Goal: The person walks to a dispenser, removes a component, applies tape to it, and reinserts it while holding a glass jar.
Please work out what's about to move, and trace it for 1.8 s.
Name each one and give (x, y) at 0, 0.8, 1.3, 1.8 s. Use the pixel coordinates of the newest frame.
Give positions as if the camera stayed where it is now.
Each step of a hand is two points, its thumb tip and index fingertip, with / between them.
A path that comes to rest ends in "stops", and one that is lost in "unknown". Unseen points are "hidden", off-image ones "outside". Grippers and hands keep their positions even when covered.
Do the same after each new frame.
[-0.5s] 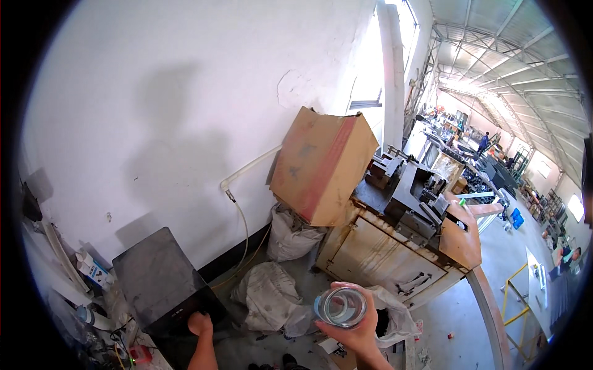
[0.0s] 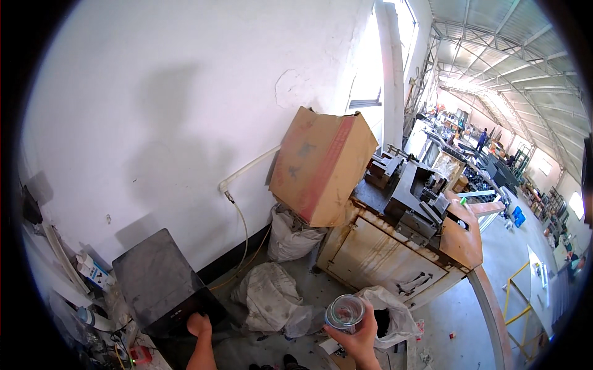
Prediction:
clear glass jar: (345, 314) (337, 313) (355, 312) (393, 331)
right hand: (325, 328)/(352, 300) (322, 327)/(349, 299) (337, 323)/(368, 295) (365, 336)/(414, 298)

